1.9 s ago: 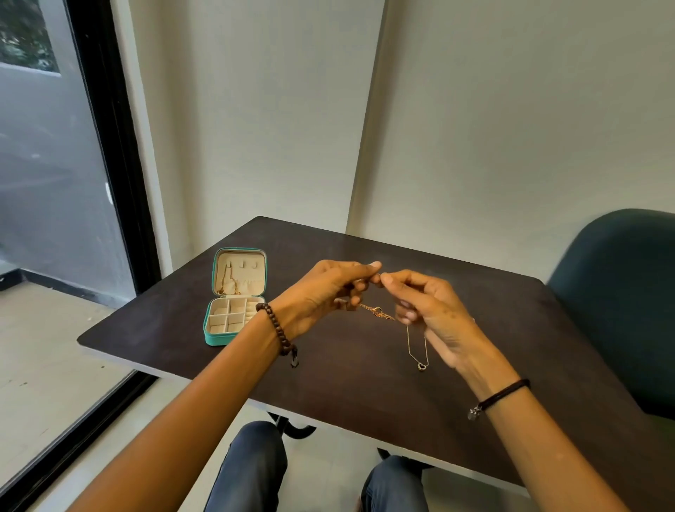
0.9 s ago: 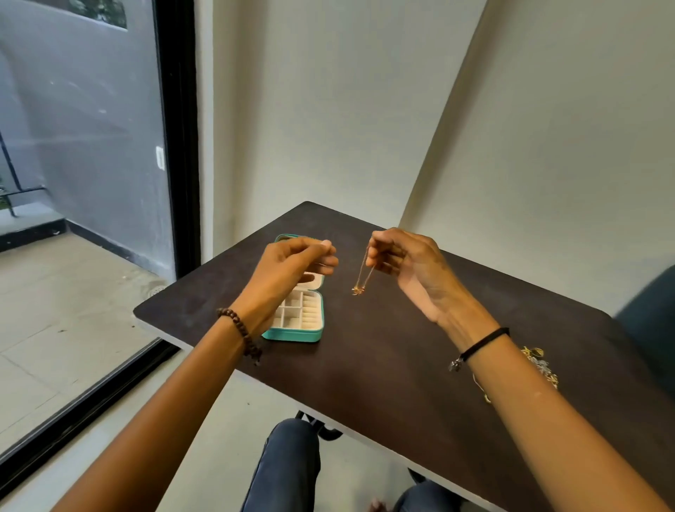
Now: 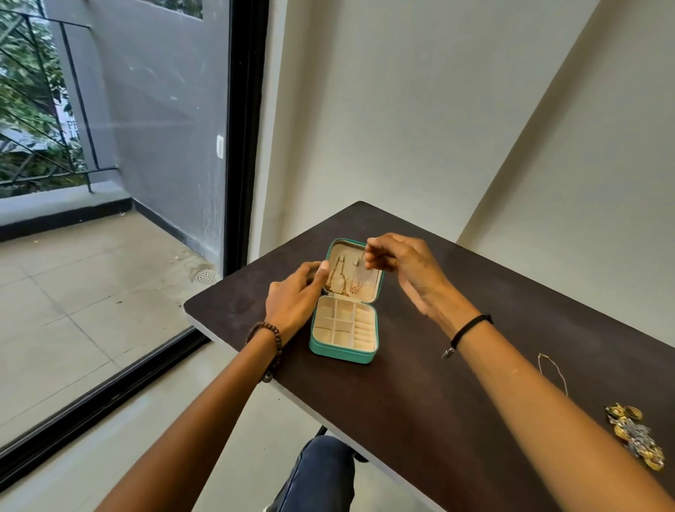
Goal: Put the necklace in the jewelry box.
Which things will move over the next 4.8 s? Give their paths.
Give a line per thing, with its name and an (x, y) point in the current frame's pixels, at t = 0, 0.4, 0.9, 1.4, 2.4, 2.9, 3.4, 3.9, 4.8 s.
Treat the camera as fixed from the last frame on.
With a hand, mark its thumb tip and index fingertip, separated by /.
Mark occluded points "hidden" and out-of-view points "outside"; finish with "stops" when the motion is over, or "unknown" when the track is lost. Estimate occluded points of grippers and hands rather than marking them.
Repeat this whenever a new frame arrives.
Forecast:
gold necklace with heart pendant: (555, 375) (555, 375) (555, 375) (555, 375) (555, 375) (555, 375) (555, 375) (555, 375) (569, 414)
left hand: (327, 262)/(326, 263) (330, 267)/(329, 268) (330, 268)/(330, 269) (331, 270)/(331, 269) (331, 269)/(330, 269) (355, 279)/(355, 267) (502, 343)/(507, 338) (563, 373)/(529, 348) (538, 346)/(532, 352)
right hand: (371, 241)/(365, 252) (367, 246)/(361, 257) (363, 257)/(371, 253) (361, 251)/(371, 252) (355, 301)/(365, 298) (394, 338)/(402, 339) (515, 369)/(522, 372) (561, 380)/(569, 376) (562, 379)/(576, 367)

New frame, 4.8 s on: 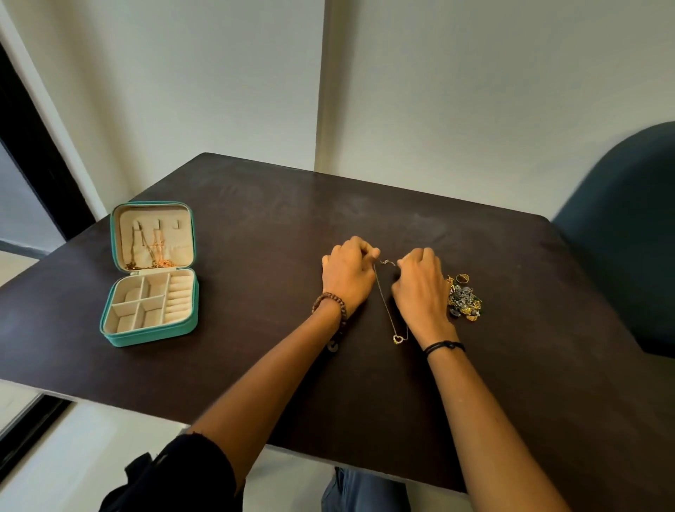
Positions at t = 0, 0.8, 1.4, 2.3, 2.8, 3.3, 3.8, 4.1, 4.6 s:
gold necklace with heart pendant: (391, 303) (372, 299) (354, 310) (331, 310) (354, 325) (358, 322) (344, 332) (339, 333) (335, 305)
left hand: (372, 249)/(370, 256) (341, 242)/(344, 245) (341, 216)/(354, 214) (316, 169)/(328, 163) (374, 191)/(385, 223) (375, 193)/(392, 237) (339, 184)/(368, 224) (332, 187)/(366, 232) (346, 231)/(353, 272)
right hand: (400, 272)/(411, 257) (392, 260)/(395, 258) (400, 291)/(400, 285) (365, 321)/(380, 300) (369, 263)/(384, 247) (381, 255)/(387, 243) (370, 259)/(359, 255) (356, 276)/(343, 282) (375, 247)/(374, 262)

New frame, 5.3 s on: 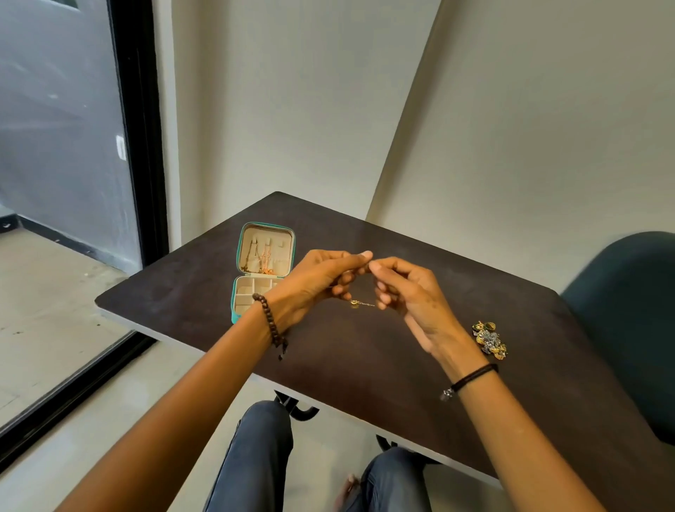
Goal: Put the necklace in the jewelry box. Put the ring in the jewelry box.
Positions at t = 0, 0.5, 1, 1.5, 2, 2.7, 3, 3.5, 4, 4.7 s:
gold necklace with heart pendant: (364, 296) (309, 256) (282, 249) (279, 257) stops
left hand: (372, 252)/(365, 272) (277, 218)/(283, 233) (224, 240)/(224, 245) (236, 242)/(243, 252) (242, 244)/(248, 254) (242, 245)/(248, 251) (242, 246)/(248, 251) (242, 245)/(247, 251) (241, 241)/(246, 250) (295, 248)/(296, 243)
right hand: (372, 266)/(363, 273) (314, 225)/(307, 232) (285, 215)/(280, 223) (283, 227)/(280, 236) (282, 238)/(287, 234) (280, 229)/(289, 229) (278, 231)/(287, 230) (275, 253)/(287, 249) (275, 264)/(291, 259) (327, 285)/(339, 277)

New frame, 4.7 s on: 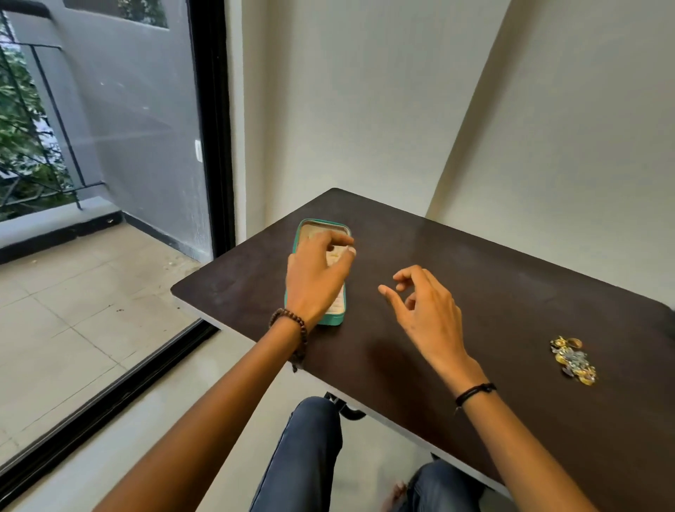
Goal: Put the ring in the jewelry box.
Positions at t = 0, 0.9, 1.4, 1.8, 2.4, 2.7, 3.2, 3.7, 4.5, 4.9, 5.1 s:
gold ring: (575, 343) (574, 341) (574, 339) (587, 341) (581, 324) (577, 322) (551, 315) (447, 303) (334, 285) stops
left hand: (351, 248)/(352, 243) (556, 337)/(553, 333) (573, 330)/(566, 329) (591, 343)/(583, 336) (577, 326)/(579, 322) (573, 323)/(577, 320) (553, 315)/(552, 313) (444, 306)/(445, 296) (321, 296)/(305, 276) stops
right hand: (383, 287)/(397, 280) (589, 342)/(600, 341) (583, 338)/(581, 341) (594, 340)/(593, 336) (583, 334)/(591, 324) (585, 329)/(593, 318) (558, 326)/(559, 315) (453, 311)/(454, 304) (337, 289)/(337, 283) (338, 292)/(333, 286) (334, 291)/(331, 285)

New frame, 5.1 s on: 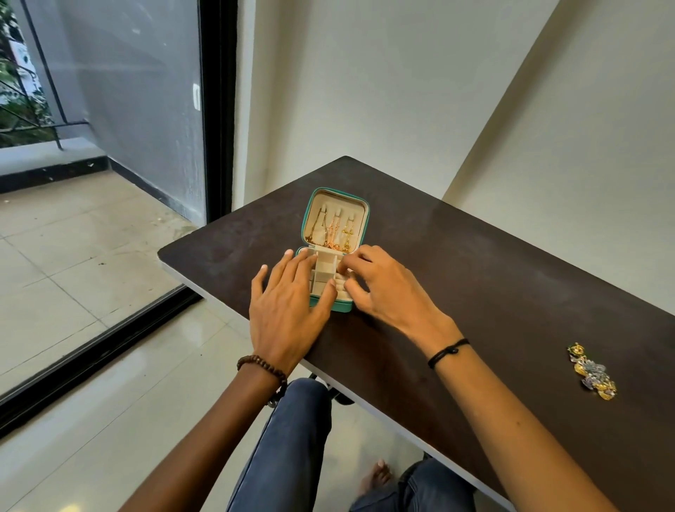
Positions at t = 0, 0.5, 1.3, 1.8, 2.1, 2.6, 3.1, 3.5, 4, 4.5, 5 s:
gold ring: (606, 394) (606, 394) (606, 394) (605, 397) (613, 393) (607, 387) (603, 378) (546, 353) (409, 296) (345, 276) (343, 277)
left hand: (333, 280)/(313, 257) (380, 292)/(372, 265) (597, 395)/(599, 371) (603, 401)/(603, 376) (602, 398)/(606, 372) (603, 384)/(609, 374) (600, 380)/(603, 373) (535, 356)/(545, 345) (368, 284)/(371, 267) (323, 273)/(305, 249) (324, 276)/(304, 253)
right hand: (346, 275)/(342, 266) (398, 292)/(394, 286) (596, 398)/(609, 385) (605, 403)/(609, 400) (618, 398)/(612, 397) (626, 390)/(613, 386) (616, 389)/(613, 375) (552, 370)/(555, 351) (414, 308)/(413, 295) (352, 284)/(351, 271) (349, 282)/(344, 270)

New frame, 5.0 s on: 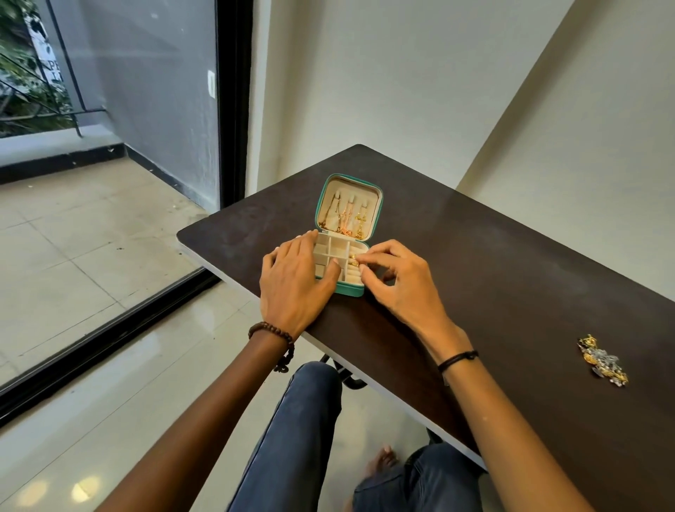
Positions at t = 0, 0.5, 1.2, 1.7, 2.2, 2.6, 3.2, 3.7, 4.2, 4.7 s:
gold ring: hidden hidden hidden hidden hidden (632, 371) (629, 351) (630, 351) (617, 359) (620, 355)
left hand: (337, 259)/(318, 237) (339, 259)/(320, 236) (533, 340)/(529, 316) (596, 371)/(599, 340) (599, 368)/(603, 346) (621, 366)/(637, 353) (630, 349)/(627, 352) (625, 350)/(621, 351) (618, 356)/(616, 359) (610, 348)/(607, 354)
right hand: (361, 267)/(357, 254) (382, 270)/(378, 262) (558, 339)/(556, 331) (614, 385)/(617, 370) (610, 382)/(611, 380) (635, 374)/(631, 374) (631, 373)/(631, 361) (638, 371)/(641, 366) (643, 369)/(649, 370) (635, 368)/(641, 363)

